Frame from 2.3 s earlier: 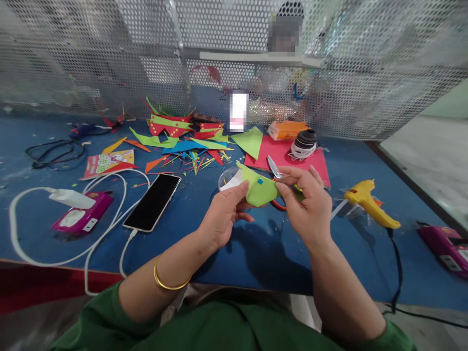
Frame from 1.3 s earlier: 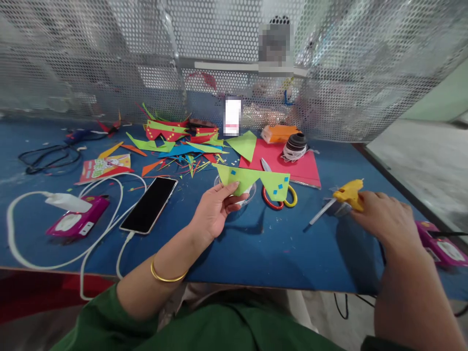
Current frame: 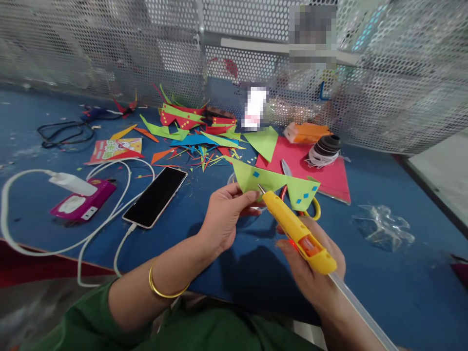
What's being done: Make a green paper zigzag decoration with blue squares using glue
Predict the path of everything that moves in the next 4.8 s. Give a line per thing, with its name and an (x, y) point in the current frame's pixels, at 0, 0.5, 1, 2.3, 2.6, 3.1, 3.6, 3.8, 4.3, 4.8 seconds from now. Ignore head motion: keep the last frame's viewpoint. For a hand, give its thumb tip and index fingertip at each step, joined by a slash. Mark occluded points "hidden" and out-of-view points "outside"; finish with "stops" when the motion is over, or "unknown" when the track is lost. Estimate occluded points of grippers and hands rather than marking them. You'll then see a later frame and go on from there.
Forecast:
green zigzag paper cutout: (283, 180) (283, 182) (284, 182) (284, 182) (283, 181) (283, 181) (282, 181) (278, 180) (278, 177) (270, 166)
yellow hot glue gun: (300, 234) (298, 232) (298, 231) (298, 233) (298, 233) (299, 233) (306, 234) (319, 241) (311, 230) (433, 213)
left hand: (267, 190)/(262, 190) (267, 191)/(261, 191) (266, 192)/(262, 191) (266, 191)/(262, 191) (267, 191)/(262, 190) (267, 191)/(262, 190) (266, 190)/(262, 191) (266, 188)/(260, 190) (262, 188)/(258, 188) (253, 178)/(245, 179)
right hand: (278, 235)/(283, 230) (276, 234)/(283, 231) (276, 232)/(284, 230) (276, 233)/(286, 233) (276, 235)/(286, 233) (276, 233)/(288, 233) (282, 235)/(286, 229) (293, 240)/(291, 230) (287, 236)/(290, 225) (395, 211)/(401, 217)

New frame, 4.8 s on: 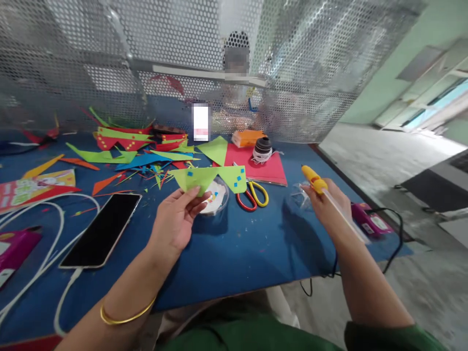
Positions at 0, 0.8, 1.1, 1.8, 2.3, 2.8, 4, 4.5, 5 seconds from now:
green zigzag paper cutout: (214, 174) (192, 165) (195, 162) (188, 164) (177, 163) (184, 165) stops
yellow hot glue gun: (314, 180) (312, 187) (312, 185) (312, 189) stops
left hand: (202, 186)/(195, 188) (181, 181)/(175, 183) (180, 182)/(175, 181) (175, 180)/(171, 184) (169, 179)/(163, 185) (173, 181)/(168, 185) stops
right hand: (304, 185)/(310, 188) (315, 189)/(315, 191) (316, 190)/(318, 182) (260, 186)/(257, 185) (221, 198)/(216, 203) (227, 193)/(221, 197) (214, 191)/(219, 196) stops

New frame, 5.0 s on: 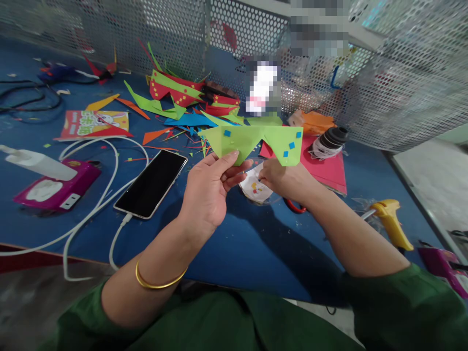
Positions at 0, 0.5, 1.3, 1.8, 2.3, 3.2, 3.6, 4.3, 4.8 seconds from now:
green zigzag paper cutout: (257, 135) (259, 136) (262, 136) (263, 137) (256, 128) (315, 183) (311, 181) (301, 178) (304, 180)
small blue paper square: hidden hidden hidden hidden (261, 180) (314, 177) (310, 178) hidden hidden
left hand: (243, 150)/(235, 153) (243, 152)/(236, 155) (244, 153)/(238, 155) (245, 154)/(239, 155) (238, 149)/(229, 151) (304, 186)/(292, 185) (297, 183)/(273, 165) (295, 196)/(285, 193) (289, 189)/(281, 192)
right hand: (264, 174)/(263, 179) (263, 175)/(263, 180) (263, 187)/(258, 188) (263, 185)/(260, 189) (270, 179)/(263, 182) (320, 185)/(314, 190) (319, 179)/(309, 183) (304, 191)/(295, 196) (308, 187)/(302, 190)

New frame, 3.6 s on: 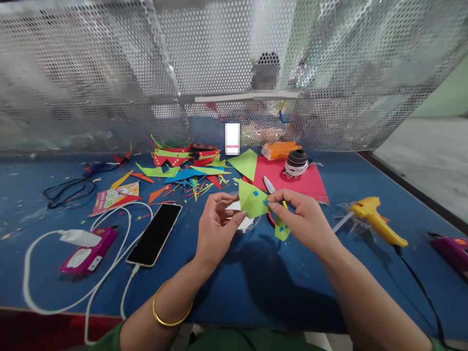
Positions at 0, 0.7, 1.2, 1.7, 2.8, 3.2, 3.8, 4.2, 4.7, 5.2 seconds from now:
green zigzag paper cutout: (267, 205) (259, 205) (262, 206) (264, 206) (258, 208) (257, 208) (256, 208) (255, 207) (256, 213) (254, 214)
small blue paper square: (265, 203) hidden hidden hidden (252, 214) (250, 214) (249, 214) (249, 213) (244, 210) (243, 211)
left hand: (250, 211)/(233, 201) (257, 220)/(253, 219) (252, 215)/(250, 219) (255, 219)/(252, 221) (253, 216)/(252, 212) (252, 216)/(252, 212) (253, 217)/(252, 213) (254, 217)/(252, 216) (250, 213)/(248, 212) (249, 213)/(249, 212)
right hand: (270, 203)/(268, 206) (263, 214)/(259, 220) (264, 210)/(262, 214) (260, 215)/(259, 221) (259, 212)/(257, 217) (256, 212)/(255, 216) (255, 212)/(254, 217) (255, 213)/(257, 216) (263, 216)/(254, 209) (262, 220)/(251, 208)

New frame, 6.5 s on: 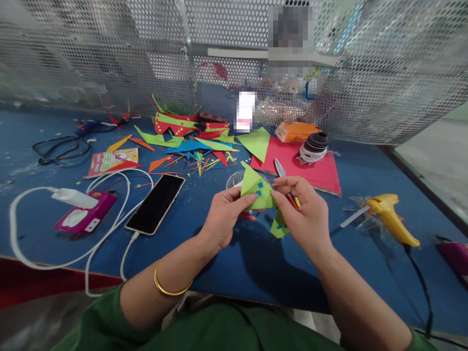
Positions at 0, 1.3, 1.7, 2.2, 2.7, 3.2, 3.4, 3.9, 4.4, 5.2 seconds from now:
green zigzag paper cutout: (269, 197) (269, 200) (273, 199) (279, 195) (269, 194) (262, 202) (263, 202) (262, 205) (266, 206) (279, 193)
small blue paper square: (259, 193) (258, 197) (261, 193) (268, 187) (257, 188) (249, 189) (249, 190) (248, 193) (248, 195) (263, 186)
left hand: (265, 195)/(263, 194) (264, 197)/(262, 196) (265, 192)/(262, 194) (244, 185)/(242, 183) (238, 174)/(237, 177) (260, 191)/(249, 199) (265, 198)/(252, 206) (265, 202)/(259, 211) (231, 172)/(236, 182) (268, 199)/(259, 199)
right hand: (275, 191)/(275, 185) (274, 194)/(274, 189) (278, 191)/(278, 185) (285, 187)/(285, 182) (272, 188)/(274, 184) (270, 189)/(265, 187) (260, 199)/(259, 200) (267, 198)/(269, 212) (278, 184)/(277, 185) (281, 185)/(276, 173)

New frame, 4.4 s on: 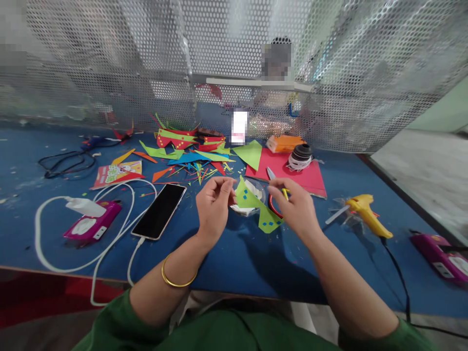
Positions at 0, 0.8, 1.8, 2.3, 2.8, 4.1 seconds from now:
green zigzag paper cutout: (260, 207) (271, 194) (266, 180) (266, 179) (267, 184) (266, 183)
yellow hot glue gun: (363, 208) (363, 208) (362, 204) (371, 201) (301, 225) (280, 222)
small blue paper square: (245, 198) (257, 189) (246, 180) (245, 180) (249, 184) (249, 184)
left hand: (230, 177)/(234, 186) (261, 198)/(254, 200) (248, 190)/(244, 192) (248, 189)/(245, 191) (252, 193)/(248, 191) (254, 195)/(252, 192)
right hand: (270, 187)/(269, 188) (272, 187)/(267, 178) (352, 212)/(370, 222) (364, 212)/(387, 218) (284, 233)/(279, 226) (268, 226)/(272, 229)

